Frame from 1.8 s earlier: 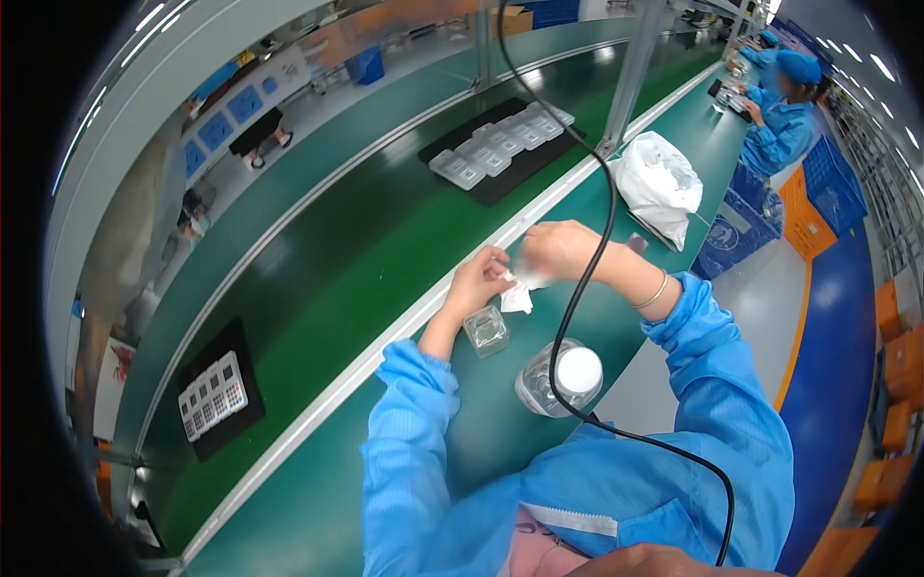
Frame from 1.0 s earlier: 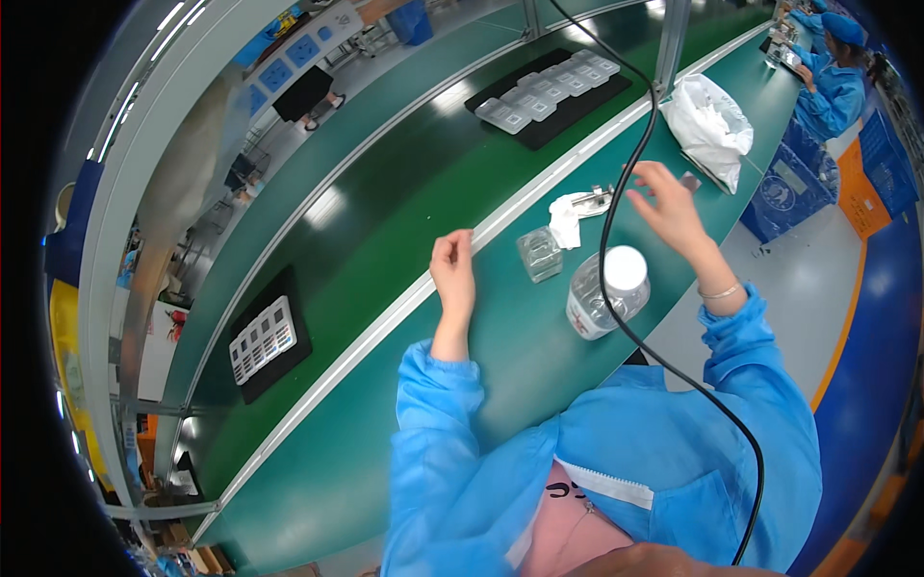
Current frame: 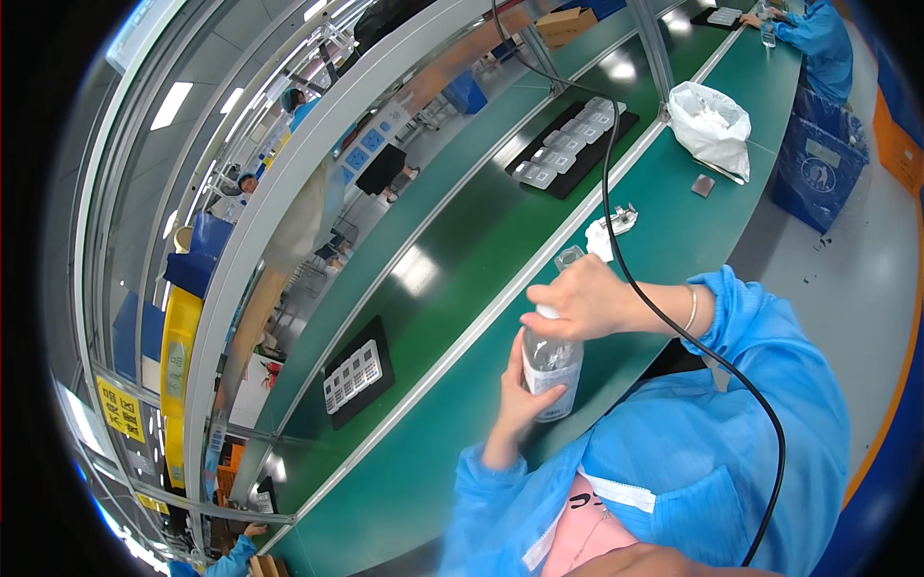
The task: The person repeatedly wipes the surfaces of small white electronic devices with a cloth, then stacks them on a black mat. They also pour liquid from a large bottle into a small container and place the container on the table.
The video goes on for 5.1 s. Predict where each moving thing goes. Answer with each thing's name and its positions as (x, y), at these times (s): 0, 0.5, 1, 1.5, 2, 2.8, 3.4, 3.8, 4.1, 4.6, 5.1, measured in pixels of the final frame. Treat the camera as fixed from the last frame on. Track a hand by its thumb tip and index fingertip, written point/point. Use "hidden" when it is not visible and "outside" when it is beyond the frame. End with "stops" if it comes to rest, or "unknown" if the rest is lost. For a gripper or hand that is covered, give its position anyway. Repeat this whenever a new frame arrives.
large clear plastic bottle with label: (552, 366) (533, 429) (509, 358) (537, 299) (540, 289) (541, 287) (524, 297) (483, 382) (465, 404) stops
white bottle cap: (547, 310) (517, 374) (532, 255) (639, 236) (634, 236) (635, 237) (551, 256) (457, 350) (419, 387) (393, 404) (399, 416)
left hand: (565, 388)/(523, 328) (510, 435)/(530, 375) (512, 391)/(498, 336) (543, 342)/(509, 288) (535, 335)/(514, 281) (534, 333)/(515, 277) (548, 336)/(501, 288) (528, 388)/(468, 338) (512, 403)/(450, 349) (520, 404)/(454, 353) (518, 414)/(463, 354)
right hand: (530, 326)/(556, 305) (505, 397)/(514, 370) (552, 279)/(522, 262) (643, 255)/(642, 231) (636, 260)/(636, 233) (636, 261)/(636, 235) (576, 269)/(562, 246) (510, 321)/(475, 314) (484, 342)/(440, 360) (463, 383)/(420, 361) (477, 379)/(436, 388)

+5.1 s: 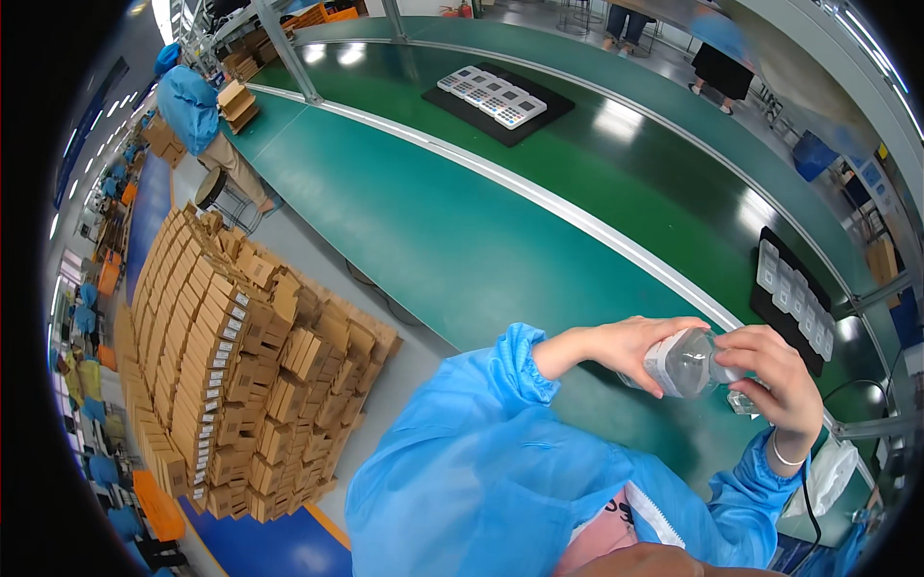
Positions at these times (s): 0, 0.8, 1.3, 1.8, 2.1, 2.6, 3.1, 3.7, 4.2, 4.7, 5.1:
large clear plastic bottle with label: (677, 364) (694, 359) (690, 402) (677, 566) (694, 564) (723, 537) (711, 529) (696, 526) (718, 527) hidden hidden
white bottle cap: (729, 364) (742, 346) (727, 399) (700, 575) outside (709, 561) (693, 553) (692, 562) (702, 558) hidden hidden
left hand: (653, 399)/(706, 324) (670, 402)/(701, 315) (656, 435)/(699, 351) (652, 451)/(689, 443) (642, 428)/(672, 425) (640, 428)/(669, 421) (638, 423)/(667, 420) (645, 417)/(671, 415) (644, 411)/(669, 408) (639, 415)/(665, 413) (647, 430)/(672, 425)
right hand: (728, 394)/(723, 357) (719, 367)/(737, 329) (677, 442)/(744, 369) (666, 574)/(703, 559) (701, 561)/(705, 574) (731, 541)/(720, 548) (713, 542)/(709, 538) (703, 546)/(697, 552) (719, 540)/(714, 539) (724, 470)/(724, 469) (709, 466)/(712, 465)

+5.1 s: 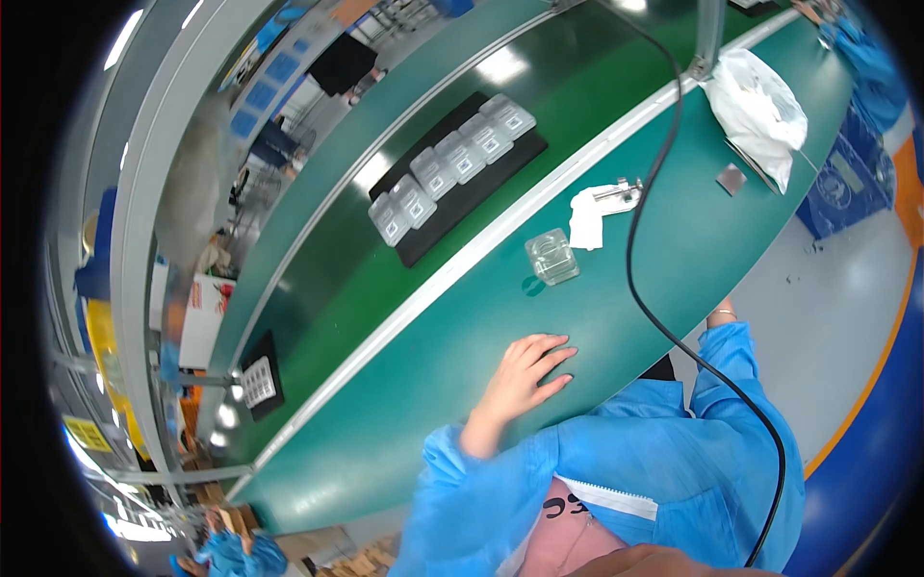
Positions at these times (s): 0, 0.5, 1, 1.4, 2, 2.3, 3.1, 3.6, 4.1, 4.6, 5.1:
metal pump lid with tube: (624, 192) (624, 192) (645, 178) (659, 168) (591, 206) (591, 206) (603, 188) (613, 176) (615, 173) (621, 169) (628, 161)
small square glass container: (552, 257) (552, 257) (552, 257) (552, 257) (552, 257) (581, 231) (591, 209) (600, 201) (605, 194) (610, 188) (615, 180)
left hand: (567, 379)/(573, 351) (584, 375)/(590, 347) (594, 369)/(601, 342) (600, 364)/(608, 334) (594, 322)/(592, 296) (607, 241)/(570, 196) (624, 228)/(596, 182) (627, 222)/(600, 176) (632, 216)/(605, 170) (635, 210)/(609, 166) (638, 204)/(613, 161)
right hand: (698, 244)/(701, 235) (797, 256)/(801, 250) (655, 188)/(648, 157) (667, 186)/(662, 149) (611, 224)/(587, 198) (616, 224)/(589, 198) (623, 210)/(608, 182) (640, 197)/(613, 174) (637, 197)/(615, 170) (637, 197)/(620, 160) (641, 185)/(624, 158)

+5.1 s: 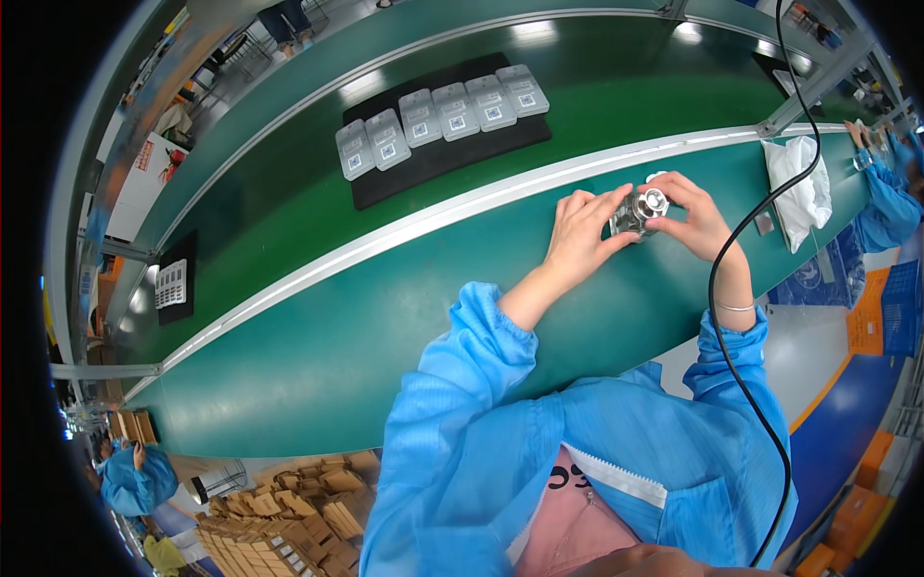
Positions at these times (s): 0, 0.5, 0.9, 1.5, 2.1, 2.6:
metal pump lid with tube: (653, 203) (655, 197) (657, 194) (667, 192) (672, 189) (679, 184)
small square glass container: (630, 216) (634, 212) (638, 211) (650, 207) (652, 204) (664, 200)
left hand: (633, 242)/(629, 187) (639, 237)/(635, 183) (643, 233)/(638, 180) (651, 229)/(647, 177) (657, 226)/(652, 172) (654, 213)/(643, 162)
right hand: (647, 228)/(643, 191) (649, 222)/(649, 185) (653, 216)/(650, 178) (708, 207)/(688, 187) (678, 206)/(670, 167) (666, 218)/(670, 165)

